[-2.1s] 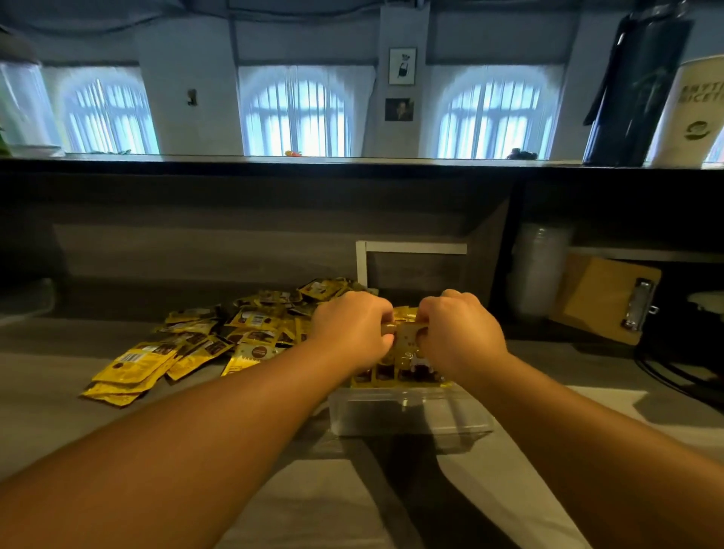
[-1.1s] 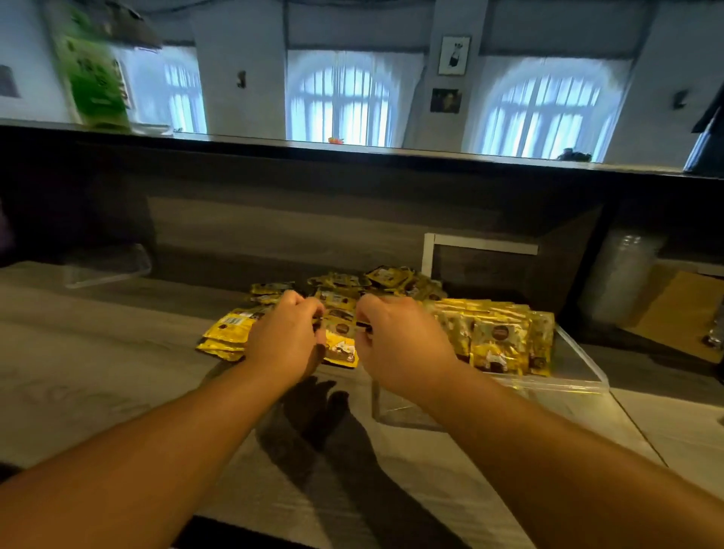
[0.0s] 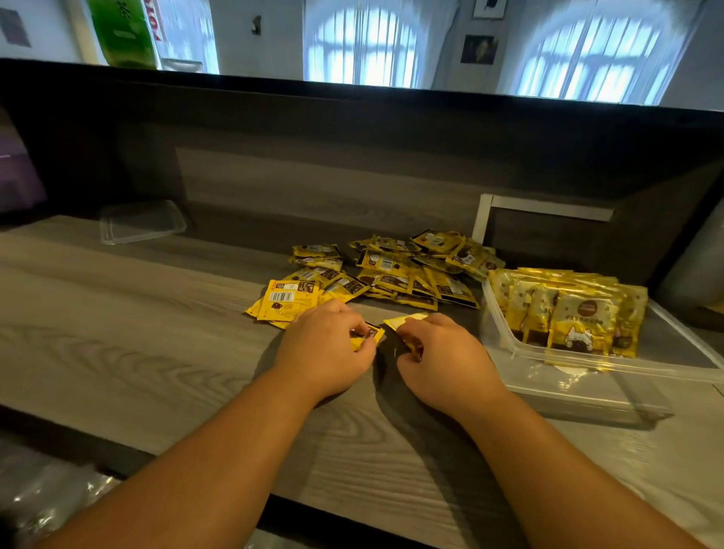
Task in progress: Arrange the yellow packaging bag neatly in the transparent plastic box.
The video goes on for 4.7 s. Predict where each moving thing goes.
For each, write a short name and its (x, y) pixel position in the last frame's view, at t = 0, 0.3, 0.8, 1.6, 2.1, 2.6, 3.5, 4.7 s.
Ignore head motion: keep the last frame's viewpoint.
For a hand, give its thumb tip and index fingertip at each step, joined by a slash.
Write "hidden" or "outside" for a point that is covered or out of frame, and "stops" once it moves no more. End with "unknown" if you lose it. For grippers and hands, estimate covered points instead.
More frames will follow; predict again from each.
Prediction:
yellow cat-print sachet: (364, 336) (364, 333) (356, 295) (348, 305) (360, 290) (370, 277) (631, 287) (619, 312)
yellow cat-print sachet: (405, 325) (406, 331) (392, 343) (405, 322) (422, 303) (443, 290) outside (666, 318)
left hand: (372, 336)/(369, 323) (375, 343)/(380, 306) (360, 293)/(349, 268) (350, 289)/(380, 274) (335, 283)/(369, 276) (356, 276)/(360, 266) (621, 283)/(643, 258) (612, 304)/(626, 272)
right hand: (397, 350)/(392, 321) (405, 344)/(399, 310) (401, 359)/(395, 348) (395, 323)/(418, 281) (439, 298)/(457, 267) (457, 276)/(470, 252) outside (667, 284)/(654, 275)

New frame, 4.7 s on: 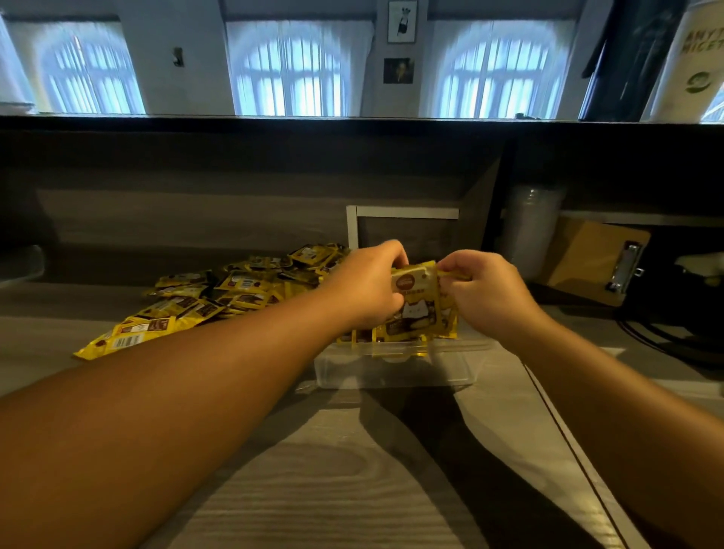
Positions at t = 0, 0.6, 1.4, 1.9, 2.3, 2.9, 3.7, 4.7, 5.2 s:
yellow cat-print sachet: (447, 300) (431, 308) (410, 323) stops
yellow cat-print sachet: (138, 335) (138, 335) (138, 335) (138, 335) (182, 339) (215, 350) (231, 327) (290, 290) (407, 299)
yellow cat-print sachet: (96, 348) (96, 348) (96, 348) (96, 348) (137, 336) (147, 330) (135, 336) (219, 299) (361, 305)
left hand: (403, 295)/(411, 265) (403, 316)/(413, 264) (394, 310)/(395, 240) (205, 345)/(197, 299) (148, 348)/(151, 327) (138, 361)/(133, 333) (67, 323)/(71, 320) (170, 262)/(171, 249) (365, 287)/(367, 275)
right hand: (441, 271)/(431, 264) (430, 310)/(423, 274) (419, 304)/(414, 250) (220, 337)/(203, 292) (158, 366)/(154, 344) (182, 375)/(181, 323) (211, 312)/(210, 317) (200, 279)/(209, 265) (393, 285)/(381, 277)

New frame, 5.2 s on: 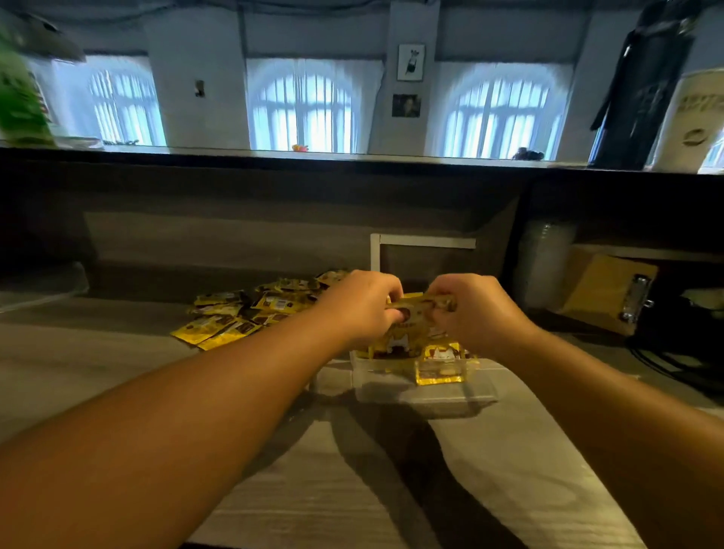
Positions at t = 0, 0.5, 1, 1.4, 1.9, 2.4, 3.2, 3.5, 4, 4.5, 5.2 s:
yellow cat-print sachet: (436, 323) (436, 338) (439, 352) (434, 349) hidden hidden hidden hidden hidden hidden hidden
yellow cat-print sachet: (398, 326) (400, 337) (400, 350) (395, 347) hidden hidden hidden hidden hidden hidden hidden
yellow cat-print sachet: (203, 328) (203, 328) (203, 328) (203, 328) (203, 328) (203, 328) (203, 328) (208, 331) (250, 351) (254, 348) (230, 363)
yellow cat-print sachet: (230, 335) (230, 335) (230, 335) (230, 335) (230, 335) (230, 335) (230, 335) (230, 335) (264, 367) (264, 350) (262, 349)
left hand: (404, 310)/(405, 299) (400, 323)/(395, 315) (398, 339)/(406, 288) (395, 363)/(404, 288) (393, 349)/(405, 284) (392, 340)/(405, 274) (250, 350)/(239, 328) (243, 357)/(237, 338) (236, 373)/(248, 356) (233, 352)/(252, 330) (241, 326)/(237, 320)
right hand: (429, 309)/(419, 301) (424, 333)/(416, 293) (425, 352)/(429, 277) (439, 353)/(431, 293) (433, 348)/(428, 280) (418, 333)/(414, 271) (258, 364)/(251, 336) (261, 365)/(252, 340) (250, 379)/(243, 351) (266, 340)/(267, 349) (258, 334)/(273, 328)

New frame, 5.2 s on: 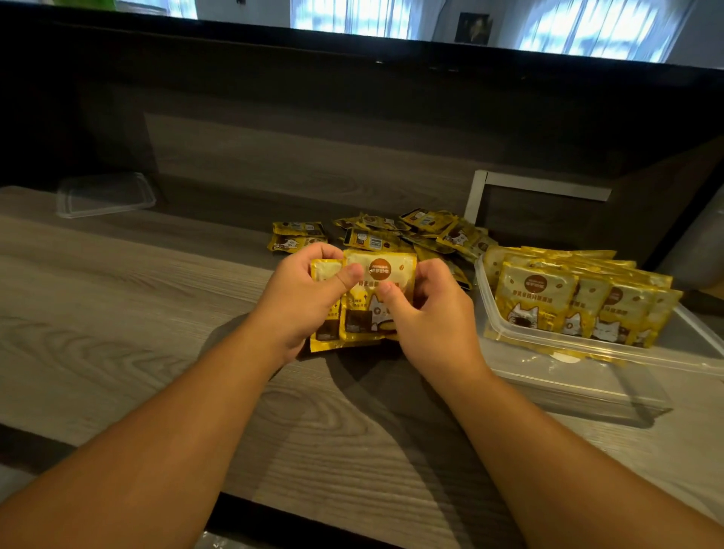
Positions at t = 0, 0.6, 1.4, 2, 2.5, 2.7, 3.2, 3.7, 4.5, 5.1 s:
yellow cat-print sachet: (331, 306) (345, 266) (587, 268) (535, 301) (526, 299) (514, 297) (515, 299) (515, 299) hidden hidden
yellow cat-print sachet: (379, 295) (449, 255) (685, 270) (596, 309) (591, 308) (585, 310) (594, 309) (589, 309) (562, 311) (562, 311)
left hand: (362, 265)/(353, 256) (358, 234)/(358, 211) (625, 229)/(643, 207) (564, 283)/(575, 261) (551, 274)/(564, 247) (523, 274)/(542, 255) (537, 285)/(543, 260) (532, 279)/(539, 261) (521, 258)/(525, 225) (356, 281)/(354, 250)
right hand: (382, 277)/(399, 271) (447, 242)/(476, 190) (655, 235)/(661, 206) (592, 295)/(587, 268) (584, 295)/(584, 268) (582, 290)/(585, 267) (593, 288)/(600, 272) (590, 289)/(590, 280) (565, 269)/(572, 248) (384, 310)/(377, 268)

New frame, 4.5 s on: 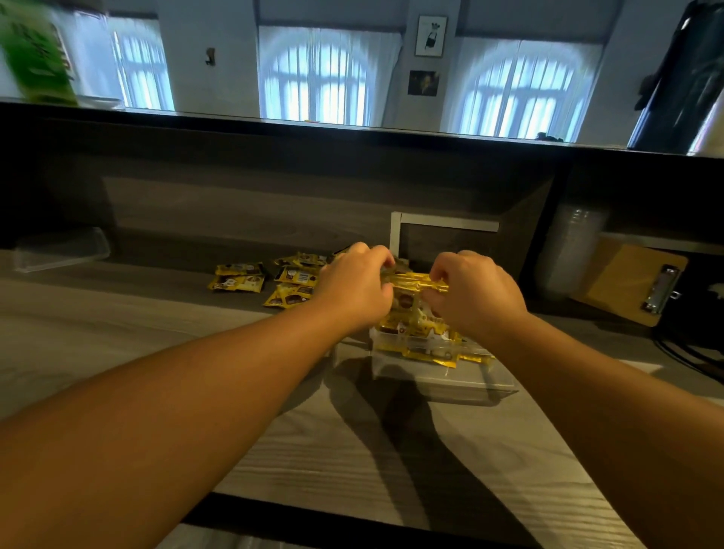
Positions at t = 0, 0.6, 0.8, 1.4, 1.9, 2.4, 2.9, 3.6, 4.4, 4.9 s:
yellow cat-print sachet: hidden (292, 298) (289, 305) (287, 312) (279, 292) (286, 301) (265, 282) (242, 282) (270, 288) (278, 265)
yellow cat-print sachet: hidden hidden hidden (299, 319) (288, 293) (317, 293) (320, 290) (303, 286) (294, 285) (302, 287)
left hand: (392, 282)/(396, 257) (279, 310)/(280, 284) (290, 313)/(291, 295) (285, 325)/(293, 290) (286, 311)/(293, 274) (291, 278)/(276, 278) (252, 276)/(255, 272) (221, 256)/(281, 270) (263, 263)/(297, 285) (288, 285)/(285, 268)
right hand: (422, 288)/(429, 272) (299, 332)/(295, 298) (300, 330)/(294, 298) (296, 327)/(297, 302) (294, 296)/(289, 297) (338, 300)/(322, 284) (341, 295)/(341, 273) (333, 306)/(314, 286) (301, 287)/(315, 262) (318, 273)/(315, 289)

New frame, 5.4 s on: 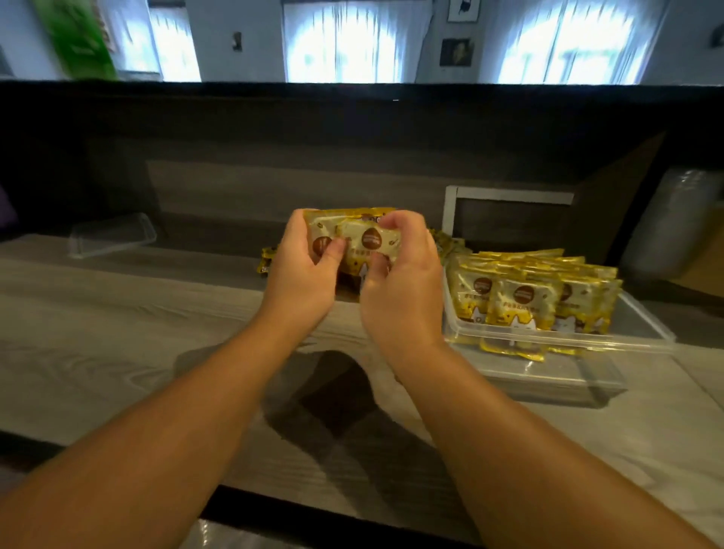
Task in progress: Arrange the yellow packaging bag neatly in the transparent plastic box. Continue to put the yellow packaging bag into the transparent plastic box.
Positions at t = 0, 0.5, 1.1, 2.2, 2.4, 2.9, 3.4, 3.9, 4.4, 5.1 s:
yellow cat-print sachet: (330, 238) (516, 227) (538, 294) hidden hidden hidden hidden hidden hidden hidden
yellow cat-print sachet: (371, 246) (678, 224) (636, 283) (572, 317) stops
yellow cat-print sachet: (281, 267) (281, 267) (281, 267) (281, 267) (281, 267) (285, 268) (313, 302) (291, 304) (293, 321) (337, 351)
yellow cat-print sachet: hidden hidden hidden hidden hidden (371, 282) (342, 307) (366, 315) (418, 328) (374, 378)
left hand: (341, 235)/(332, 217) (505, 221)/(531, 190) (539, 295)/(542, 275) (469, 260)/(467, 232) (376, 280)/(373, 268) (312, 289)/(296, 281) (311, 310)/(296, 297) (269, 312)/(282, 294) (275, 294)/(320, 292) (310, 324)/(368, 324)
right hand: (372, 252)/(379, 215) (682, 220)/(715, 171) (641, 266)/(633, 234) (529, 267)/(525, 225) (411, 279)/(400, 244) (349, 307)/(355, 287) (333, 316)/(358, 307) (376, 314)/(365, 298) (435, 323)/(432, 290) (366, 359)/(369, 315)

